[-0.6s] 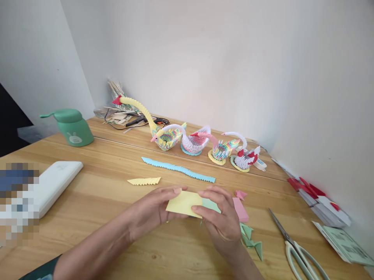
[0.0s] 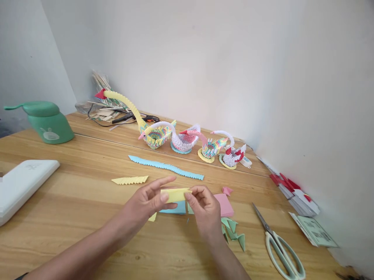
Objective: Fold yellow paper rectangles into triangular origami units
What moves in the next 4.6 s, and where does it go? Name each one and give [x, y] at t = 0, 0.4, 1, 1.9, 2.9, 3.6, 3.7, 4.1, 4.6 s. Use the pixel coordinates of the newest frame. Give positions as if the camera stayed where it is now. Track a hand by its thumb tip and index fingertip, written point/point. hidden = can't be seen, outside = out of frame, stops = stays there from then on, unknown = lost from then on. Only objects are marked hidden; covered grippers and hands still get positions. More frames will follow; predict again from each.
yellow paper sheet: [175, 195] [173, 196] [172, 197] [176, 191] [171, 202] [173, 195] [174, 194] [176, 197] [177, 196]
left hand: [173, 191]/[177, 177] [176, 196]/[172, 176] [175, 197]/[177, 195] [172, 190]/[165, 204] [175, 199]/[165, 212] [173, 197]/[173, 205] [173, 196]/[173, 206] [172, 203]/[174, 212] [176, 199]/[174, 210]
right hand: [187, 192]/[188, 195] [184, 194]/[183, 193] [185, 194]/[184, 198] [187, 192]/[187, 180] [177, 198]/[176, 203] [179, 202]/[176, 207] [179, 200]/[178, 206] [180, 198]/[182, 205] [180, 198]/[181, 204]

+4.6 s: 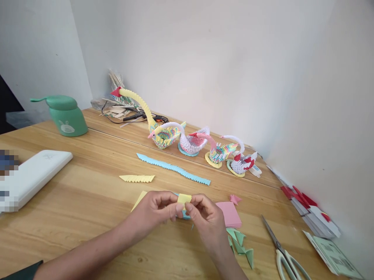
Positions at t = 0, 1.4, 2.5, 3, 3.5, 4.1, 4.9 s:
left hand: [183, 203]/[181, 214] [178, 196]/[173, 206] [183, 200]/[187, 196] [179, 200]/[176, 214] [182, 201]/[183, 214] [182, 204]/[183, 215] [181, 196]/[174, 208]
right hand: [187, 202]/[188, 208] [184, 205]/[184, 210] [198, 203]/[189, 205] [193, 206]/[182, 208] [187, 200]/[188, 206] [189, 200]/[192, 207] [179, 208]/[177, 193]

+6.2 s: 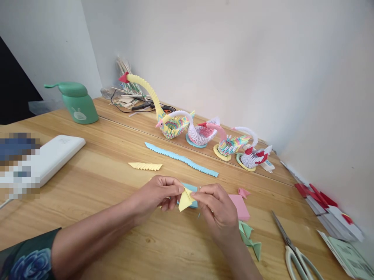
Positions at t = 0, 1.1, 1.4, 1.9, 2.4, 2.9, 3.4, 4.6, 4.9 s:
yellow paper sheet: [186, 200] [188, 205] [190, 207] [190, 205] [189, 206] [188, 201] [189, 198] [187, 200] [187, 203]
left hand: [187, 188]/[183, 198] [190, 194]/[184, 205] [189, 195]/[185, 207] [190, 198]/[185, 206] [189, 201]/[184, 208] [188, 194]/[183, 204] [188, 192]/[187, 202] [188, 187]/[181, 201] [190, 190]/[182, 201]
right hand: [201, 197]/[190, 194] [190, 192]/[191, 202] [193, 194]/[194, 205] [194, 191]/[196, 206] [193, 193]/[193, 206] [192, 194]/[190, 188] [199, 188]/[194, 192] [201, 198]/[188, 197] [200, 199]/[188, 196]

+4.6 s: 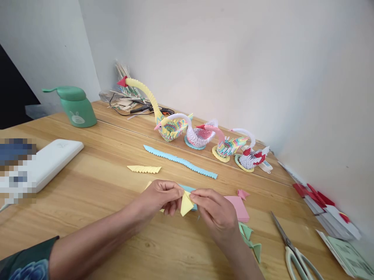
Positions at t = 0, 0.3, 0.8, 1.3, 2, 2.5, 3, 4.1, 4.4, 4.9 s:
yellow paper sheet: [186, 203] [186, 205] [186, 206] [192, 207] [190, 187] [190, 189] [194, 202] [193, 196] [192, 193] [186, 196]
left hand: [187, 190]/[180, 204] [189, 193]/[181, 204] [186, 196]/[182, 209] [188, 201]/[182, 213] [188, 189]/[182, 207] [187, 192]/[181, 207] [188, 200]/[178, 211] [190, 195]/[186, 202] [190, 193]/[189, 195] [189, 190]/[182, 201]
right hand: [200, 200]/[187, 199] [199, 201]/[187, 199] [190, 194]/[190, 204] [195, 195]/[194, 203] [191, 194]/[194, 203] [192, 194]/[195, 197] [190, 197]/[190, 196] [201, 188]/[197, 201] [194, 196]/[195, 197] [200, 191]/[193, 185]

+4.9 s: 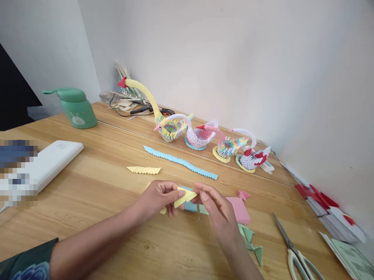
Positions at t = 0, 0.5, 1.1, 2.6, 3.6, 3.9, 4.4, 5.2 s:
yellow paper sheet: [185, 197] [185, 198] [185, 199] [183, 198] [185, 201] [190, 196] [196, 198] [194, 199]
left hand: [188, 191]/[182, 202] [191, 194]/[183, 204] [191, 197]/[183, 204] [186, 199]/[175, 207] [188, 204]/[179, 214] [187, 199]/[179, 211] [189, 203]/[185, 212] [186, 202]/[186, 210]
right hand: [200, 192]/[193, 186] [200, 189]/[192, 198] [192, 197]/[192, 203] [193, 201]/[189, 207] [188, 201]/[186, 196] [193, 196]/[190, 195] [197, 195]/[202, 212] [198, 190]/[204, 213]

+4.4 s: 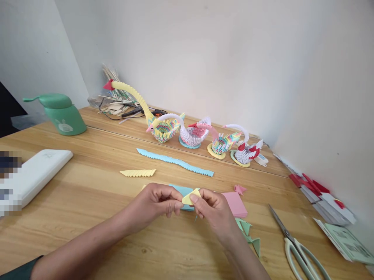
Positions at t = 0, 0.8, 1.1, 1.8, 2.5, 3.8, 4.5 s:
yellow paper sheet: [191, 198] [189, 199] [188, 203] [190, 201] [185, 193] [181, 201] [184, 195]
left hand: [184, 203]/[180, 213] [181, 202]/[182, 210] [177, 200]/[180, 211] [180, 202]/[178, 206] [181, 195]/[175, 203] [183, 192]/[177, 200] [183, 192]/[179, 194]
right hand: [192, 194]/[198, 210] [193, 189]/[200, 212] [189, 193]/[196, 216] [187, 204]/[196, 216] [192, 191]/[192, 204] [190, 191]/[188, 208] [187, 197]/[184, 190]

